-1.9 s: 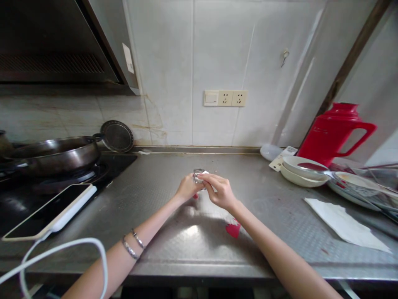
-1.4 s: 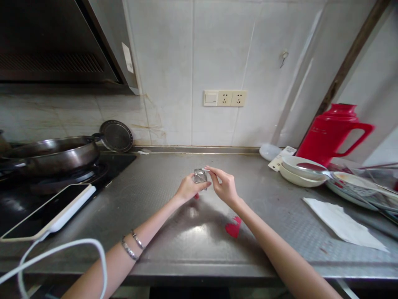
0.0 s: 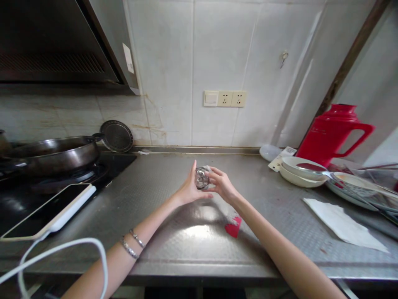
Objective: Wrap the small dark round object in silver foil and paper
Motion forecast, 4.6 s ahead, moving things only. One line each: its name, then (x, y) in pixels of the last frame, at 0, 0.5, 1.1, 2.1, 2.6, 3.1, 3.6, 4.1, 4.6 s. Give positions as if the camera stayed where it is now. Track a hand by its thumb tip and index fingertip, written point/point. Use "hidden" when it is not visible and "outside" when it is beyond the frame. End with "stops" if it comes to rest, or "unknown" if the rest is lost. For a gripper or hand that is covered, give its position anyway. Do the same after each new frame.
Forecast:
small folded white paper wipe: (207, 169) (208, 169) (208, 170) (205, 171) (201, 174) (202, 171) (199, 175) (201, 176) (198, 173)
left hand: (212, 196)/(196, 161) (210, 194)/(203, 170) (212, 193)/(202, 171) (212, 196)/(205, 175) (211, 193)/(204, 174) (213, 191)/(205, 175) (209, 189)/(203, 174) stops
right hand: (206, 174)/(204, 169) (208, 173)/(203, 172) (209, 170)/(206, 171) (210, 173)/(203, 171) (204, 180)/(196, 180) (210, 174)/(202, 170) (208, 183)/(195, 178) (209, 185)/(197, 181) (210, 179)/(197, 174)

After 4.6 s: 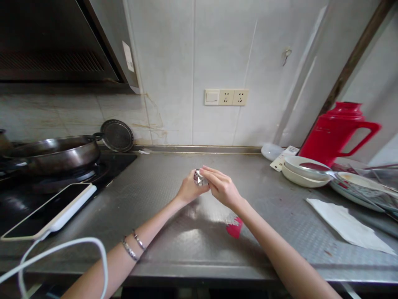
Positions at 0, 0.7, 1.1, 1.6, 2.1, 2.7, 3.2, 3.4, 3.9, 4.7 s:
small folded white paper wipe: (200, 173) (206, 168) (201, 174) (209, 170) (206, 166) (199, 170) (196, 172) (195, 174) (204, 175) (207, 170)
left hand: (210, 186)/(202, 175) (210, 181)/(201, 173) (208, 177)/(200, 171) (202, 175)/(207, 182) (197, 165)/(207, 177) (195, 163)/(206, 175) unknown
right hand: (212, 179)/(198, 173) (213, 174)/(205, 171) (209, 180)/(200, 176) (211, 170)/(208, 171) (207, 169)/(204, 169) (204, 175)/(198, 172) (201, 183)/(190, 179) (202, 187)/(190, 184) (214, 188)/(199, 183) (212, 172)/(206, 171)

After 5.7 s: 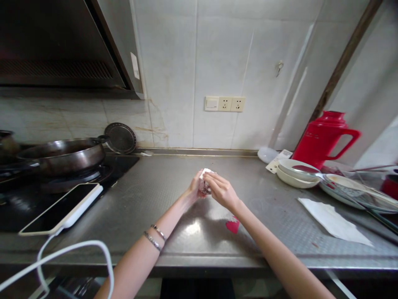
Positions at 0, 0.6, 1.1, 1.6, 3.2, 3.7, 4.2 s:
small dark shiny round glass-like object: (205, 183) (203, 179) (202, 177) (200, 176) (206, 184) (204, 182) (202, 180)
left hand: (204, 170)/(212, 180) (198, 170)/(207, 177) (199, 172)/(206, 176) (196, 171)/(207, 174) (204, 171)/(211, 184) unknown
right hand: (212, 184)/(201, 180) (207, 190)/(196, 188) (209, 192)/(198, 190) (217, 185)/(205, 180) (217, 182)/(205, 174) (213, 185)/(203, 177) (214, 186)/(202, 178)

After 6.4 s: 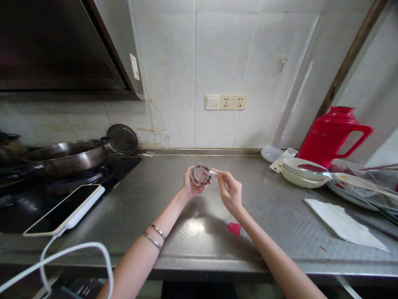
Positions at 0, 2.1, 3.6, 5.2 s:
small dark shiny round glass-like object: (200, 176) (198, 177) (209, 179) (211, 177)
small folded white paper wipe: (213, 172) (201, 181) hidden hidden
left hand: (195, 165)/(207, 174) (192, 168)/(203, 175) (216, 193)/(202, 162) (215, 183)/(203, 166)
right hand: (219, 177)/(213, 173) (206, 190)/(197, 185) (210, 170)/(208, 170) (219, 164)/(211, 168)

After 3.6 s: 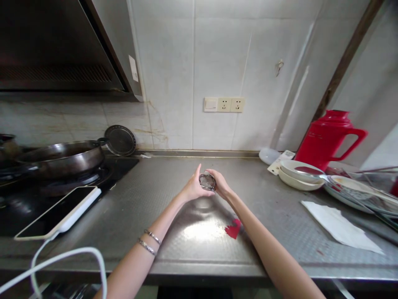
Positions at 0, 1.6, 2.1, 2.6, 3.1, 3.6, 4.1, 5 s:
left hand: (214, 196)/(200, 164) (212, 185)/(201, 168) (214, 187)/(207, 173) (211, 183)/(201, 170) (216, 190)/(207, 172) (212, 184)/(197, 170) (213, 185)/(204, 170) (216, 189)/(206, 172)
right hand: (208, 172)/(206, 172) (217, 167)/(209, 170) (216, 166)/(206, 171) (212, 167)/(204, 169) (216, 164)/(205, 171) (211, 167)/(202, 170) (219, 166)/(209, 170) (217, 167)/(207, 168)

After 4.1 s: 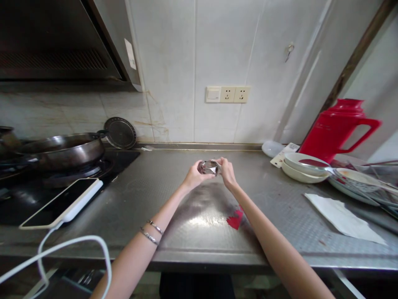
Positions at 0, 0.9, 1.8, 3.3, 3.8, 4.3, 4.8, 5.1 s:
left hand: (215, 177)/(206, 162) (217, 182)/(207, 165) (218, 184)/(211, 168) (214, 180)/(201, 164) (212, 179)/(202, 161) (216, 179)/(207, 164) (212, 176)/(198, 164) (213, 177)/(207, 166)
right hand: (221, 158)/(210, 162) (219, 159)/(209, 160) (219, 158)/(207, 163) (216, 158)/(206, 163) (217, 159)/(209, 162) (218, 156)/(207, 162) (212, 160)/(204, 162) (221, 156)/(209, 161)

